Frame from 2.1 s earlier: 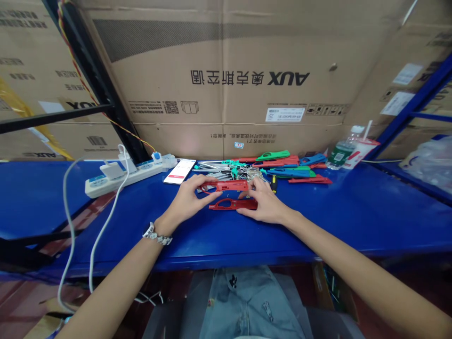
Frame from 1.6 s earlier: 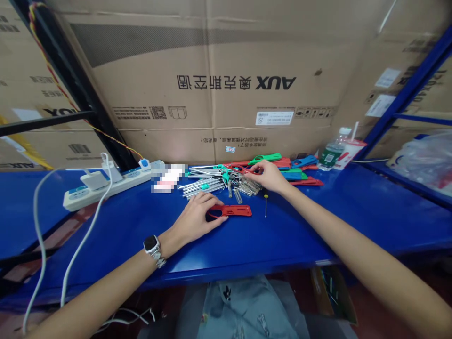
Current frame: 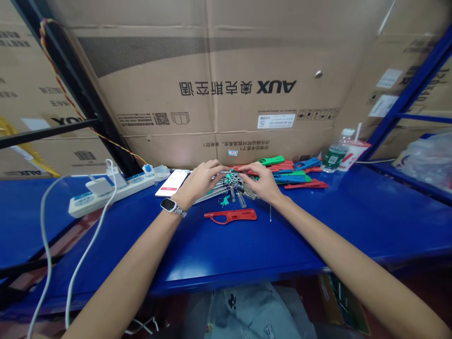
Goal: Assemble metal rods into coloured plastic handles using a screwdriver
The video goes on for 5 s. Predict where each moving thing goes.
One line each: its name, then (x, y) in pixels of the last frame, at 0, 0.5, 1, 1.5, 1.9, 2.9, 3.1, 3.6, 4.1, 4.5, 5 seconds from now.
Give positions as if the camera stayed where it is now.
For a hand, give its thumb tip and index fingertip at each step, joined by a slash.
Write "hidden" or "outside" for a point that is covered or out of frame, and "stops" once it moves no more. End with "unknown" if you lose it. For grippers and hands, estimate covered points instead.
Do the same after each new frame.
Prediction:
left hand: (225, 174)/(231, 171) (224, 176)/(231, 172) (226, 183)/(229, 181) (228, 187)/(235, 185) (228, 184)/(233, 182) (231, 185)/(232, 186) (231, 189)/(235, 184) (232, 189)/(228, 191) (230, 186)/(232, 186) (232, 186)/(232, 186) (229, 184)/(230, 185)
right hand: (239, 174)/(236, 173) (236, 183)/(233, 178) (237, 181)/(236, 182) (235, 181)/(237, 188) (236, 183)/(237, 190) (236, 182)/(239, 193) (236, 182)/(239, 192) (235, 182)/(240, 189) (235, 185)/(240, 189) (235, 186)/(237, 188) (235, 187)/(234, 188)

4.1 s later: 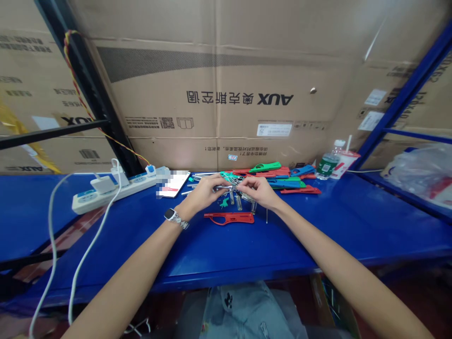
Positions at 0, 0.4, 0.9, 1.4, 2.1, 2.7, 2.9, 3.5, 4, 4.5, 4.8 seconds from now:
right hand: (235, 187)/(240, 191) (235, 188)/(237, 191) (235, 189)/(234, 190) (236, 193)/(236, 197) (235, 184)/(240, 193) (234, 194)/(239, 195) (234, 191)/(239, 197) (235, 185)/(245, 195) (238, 185)/(238, 192) (239, 186)/(230, 181) (237, 183)/(238, 192)

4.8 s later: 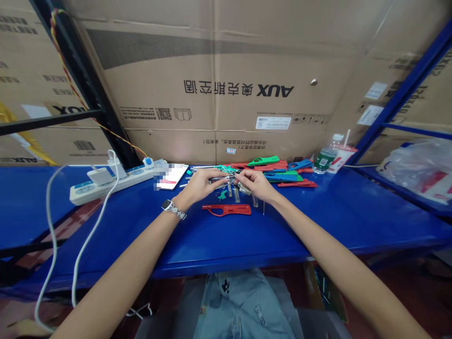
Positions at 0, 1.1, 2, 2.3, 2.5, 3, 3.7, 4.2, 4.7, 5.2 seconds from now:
silver metal rod: (219, 180) (220, 187) (219, 183) (215, 175) (213, 176) (209, 194) hidden hidden hidden hidden
small igniter with thin wire: (234, 176) (233, 185) (235, 179) (239, 180) (237, 181) (236, 194) (232, 205) stops
left hand: (229, 181)/(232, 177) (231, 183)/(228, 189) (231, 181)/(236, 178) (226, 175)/(225, 174) (221, 177)/(219, 178) (217, 194)/(214, 195) (217, 204)/(216, 200) (224, 219)/(221, 219) (228, 217)/(222, 218) (227, 217)/(228, 213)
right hand: (235, 176)/(235, 185) (231, 190)/(236, 193) (231, 179)/(236, 190) (230, 195)/(232, 177) (231, 191)/(234, 185) (235, 197)/(234, 196) (233, 206)/(231, 205) (235, 213)/(234, 213) (235, 211)/(236, 212) (239, 214)/(236, 216)

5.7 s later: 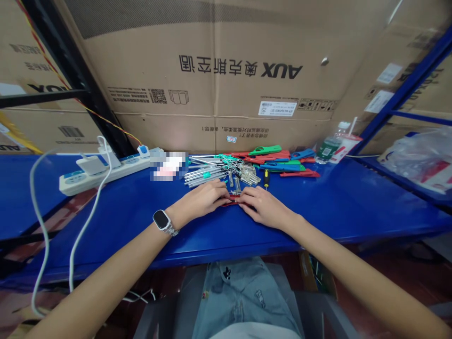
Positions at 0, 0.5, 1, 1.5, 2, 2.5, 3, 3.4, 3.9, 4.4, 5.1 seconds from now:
red plastic handle half with trigger guard: (232, 200) (233, 199) (234, 200) (233, 200) (235, 200) (235, 202) (229, 198) (228, 197) (223, 194) stops
silver metal rod: hidden hidden hidden (175, 208) (175, 208) (175, 208) (190, 201) (201, 195) (205, 193) stops
left hand: (230, 200)/(228, 202) (232, 207)/(228, 206) (231, 204)/(229, 210) (232, 204)/(228, 209) (232, 203)/(229, 208) (232, 203)/(231, 202) (222, 195)/(221, 187) (210, 198)/(213, 198) (206, 196)/(209, 195) (205, 194)/(209, 196) (202, 194)/(207, 197)
right hand: (239, 205)/(235, 205) (240, 209)/(237, 207) (237, 193)/(235, 194) (240, 190)/(238, 191) (249, 205)/(235, 198) (249, 206)/(235, 198) (243, 207)/(234, 197) (239, 201)/(234, 193) (215, 199)/(211, 195) (217, 198)/(212, 194) (219, 197)/(213, 193)

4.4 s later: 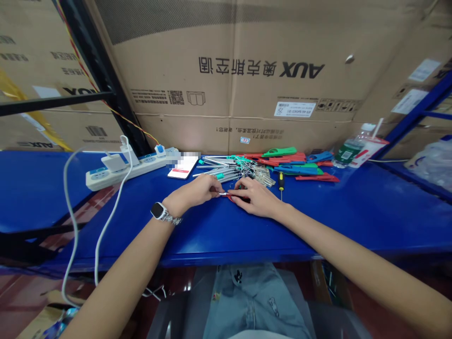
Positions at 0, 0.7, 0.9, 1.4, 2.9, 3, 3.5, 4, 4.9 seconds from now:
red plastic handle half with trigger guard: (237, 197) (237, 197) (237, 197) (239, 195) (250, 197) stops
green plastic trigger: hidden hidden hidden hidden (245, 173) (246, 173) (244, 177) (245, 175) (248, 182)
left hand: (219, 194)/(223, 196) (216, 194)/(221, 197) (216, 194)/(221, 196) (221, 195)/(224, 195) (250, 172)/(243, 174) (250, 173)/(244, 175) (246, 184)/(247, 181) (249, 172)/(245, 178) (253, 180)/(248, 180)
right hand: (232, 199)/(226, 195) (233, 198)/(227, 194) (233, 197)/(226, 194) (233, 199)/(227, 193) (242, 179)/(243, 180) (243, 178)/(243, 181) (245, 176)/(251, 187) (244, 180)/(248, 179) (248, 173)/(250, 178)

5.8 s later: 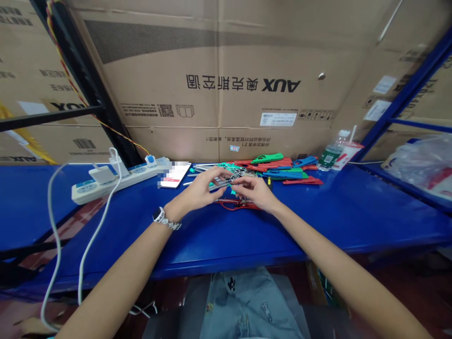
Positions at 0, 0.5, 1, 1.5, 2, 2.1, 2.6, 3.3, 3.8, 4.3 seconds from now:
green plastic trigger: (232, 189) (230, 201) (230, 203) (230, 205) (232, 204) (232, 203) (232, 201) (231, 200) stops
left hand: (228, 188)/(234, 177) (225, 199)/(227, 201) (225, 202)/(227, 204) (222, 204)/(226, 208) (225, 203)/(228, 201) (226, 202)/(228, 199) (223, 202)/(225, 203) (222, 200)/(224, 204) (219, 200)/(223, 204) (217, 202)/(222, 203)
right hand: (230, 188)/(231, 185) (239, 198)/(238, 196) (239, 202)/(237, 193) (238, 202)/(238, 194) (238, 200)/(238, 195) (235, 200)/(235, 196) (232, 203)/(231, 202) stops

